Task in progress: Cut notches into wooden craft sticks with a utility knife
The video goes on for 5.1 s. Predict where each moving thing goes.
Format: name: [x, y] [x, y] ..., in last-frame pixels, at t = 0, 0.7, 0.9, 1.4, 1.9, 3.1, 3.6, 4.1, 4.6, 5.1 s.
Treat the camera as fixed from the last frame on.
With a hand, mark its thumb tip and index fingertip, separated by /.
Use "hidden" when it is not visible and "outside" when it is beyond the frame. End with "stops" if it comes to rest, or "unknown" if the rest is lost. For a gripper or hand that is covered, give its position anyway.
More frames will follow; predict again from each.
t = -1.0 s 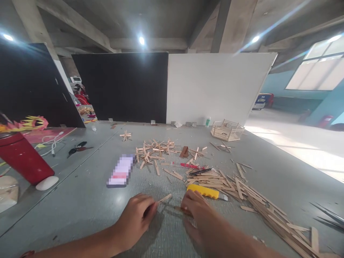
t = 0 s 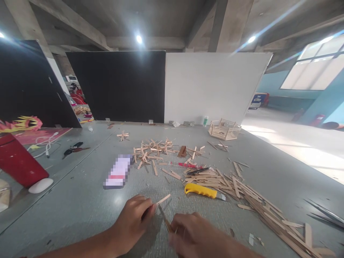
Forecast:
notched wooden craft stick: [160, 201] [162, 196] [153, 182] hidden hidden [156, 210] [156, 208] [158, 211] stops
slim brass and black utility knife: [177, 204] [177, 198] [173, 209] hidden hidden [181, 186] [176, 195] [165, 215] [166, 217] [167, 218]
left hand: [154, 202]/[147, 219] [155, 191]/[148, 209] [146, 183]/[141, 203] unknown

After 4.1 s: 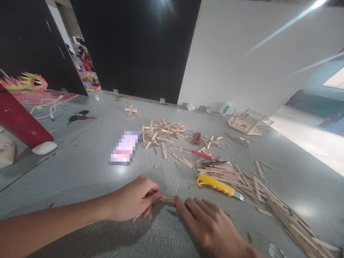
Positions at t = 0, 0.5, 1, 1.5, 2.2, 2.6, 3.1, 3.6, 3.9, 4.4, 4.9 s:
notched wooden craft stick: [167, 199] [168, 200] [167, 200] [168, 202] [169, 200] [170, 199] [170, 202] [169, 201] [170, 192] [176, 200] [167, 217]
slim brass and black utility knife: [174, 205] [174, 207] [175, 207] [176, 206] [176, 207] [176, 209] [176, 210] [175, 209] [180, 200] [182, 204] [176, 218]
left hand: [162, 196]/[151, 209] [164, 198]/[153, 210] [165, 197]/[153, 210] [165, 200]/[154, 212] [164, 199]/[153, 211] [164, 200]/[151, 213] [164, 202]/[151, 215] [163, 200]/[152, 214] [160, 197]/[155, 211] [159, 211]/[165, 206] [169, 213]/[147, 225]
right hand: [188, 213]/[176, 201] [190, 212]/[176, 201] [192, 213]/[177, 198] [196, 213]/[185, 214] [191, 211]/[183, 212] [189, 210]/[185, 206] [192, 210]/[187, 207] [191, 209]/[185, 206] [187, 204]/[181, 196] [192, 209]/[184, 200] [193, 223]/[178, 213]

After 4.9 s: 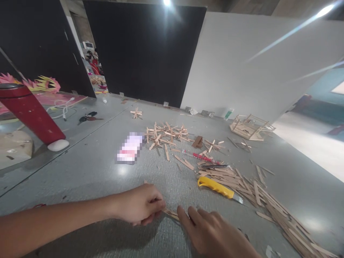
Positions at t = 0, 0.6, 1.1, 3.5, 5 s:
slim brass and black utility knife: [176, 215] [174, 212] [172, 208] [202, 218] [195, 221]
right hand: [192, 220]/[179, 211] [187, 220]/[178, 214] [192, 216]/[180, 212] [223, 217]/[208, 211] [205, 227]/[185, 215]

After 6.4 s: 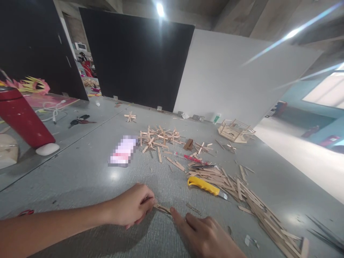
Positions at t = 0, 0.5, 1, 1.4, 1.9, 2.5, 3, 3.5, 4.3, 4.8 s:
notched wooden craft stick: [160, 209] [160, 209] [160, 209] [161, 208] [160, 207] [159, 207] [159, 207] [159, 207] [166, 195] [160, 190]
slim brass and black utility knife: [169, 211] [169, 211] [169, 210] [168, 210] [168, 210] [166, 210] hidden hidden [177, 208] [180, 210]
right hand: [193, 226]/[172, 209] [163, 214]/[164, 223] [183, 209]/[179, 218] [188, 226]/[171, 210] [171, 210]/[166, 218] [191, 226]/[168, 208] [171, 204]/[173, 220] unknown

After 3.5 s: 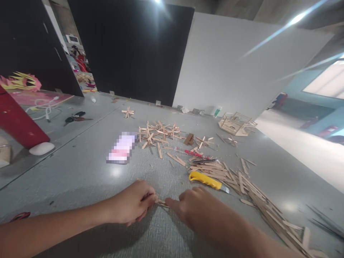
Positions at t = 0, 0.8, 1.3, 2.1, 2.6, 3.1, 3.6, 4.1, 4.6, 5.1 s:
notched wooden craft stick: [160, 204] [167, 193] [161, 187] [158, 170] [156, 171] [162, 172] [164, 177] [164, 177] [161, 172] [163, 178]
slim brass and black utility knife: hidden [179, 204] [182, 206] [176, 189] [173, 194] [174, 201] [175, 208] [181, 194] [182, 183] [174, 186]
left hand: [160, 200]/[144, 212] [154, 198]/[154, 204] [156, 180]/[142, 195] [167, 188]/[156, 187] [163, 184]/[156, 196] [162, 180]/[151, 199] [163, 182]/[149, 199] [160, 183]/[146, 199] [157, 185]/[160, 170] [159, 189]/[164, 183]

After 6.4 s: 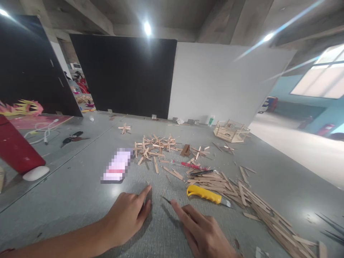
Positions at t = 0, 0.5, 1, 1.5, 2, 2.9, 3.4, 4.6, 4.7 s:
notched wooden craft stick: [163, 191] [164, 190] [165, 190] [153, 204] [155, 198] [164, 196] stops
slim brass and black utility knife: [170, 203] [172, 201] [172, 199] [164, 213] [165, 202] [173, 207] [170, 201] stops
left hand: [147, 200]/[151, 187] [147, 199]/[151, 187] [146, 199]/[150, 187] [153, 206]/[157, 197] [152, 203]/[156, 194] stops
right hand: [190, 221]/[172, 200] [191, 220]/[171, 199] [191, 219]/[171, 197] [183, 225]/[164, 207] [182, 219]/[167, 201] [188, 223]/[173, 203] [188, 224]/[173, 202] [189, 217]/[174, 200] [188, 219]/[173, 201]

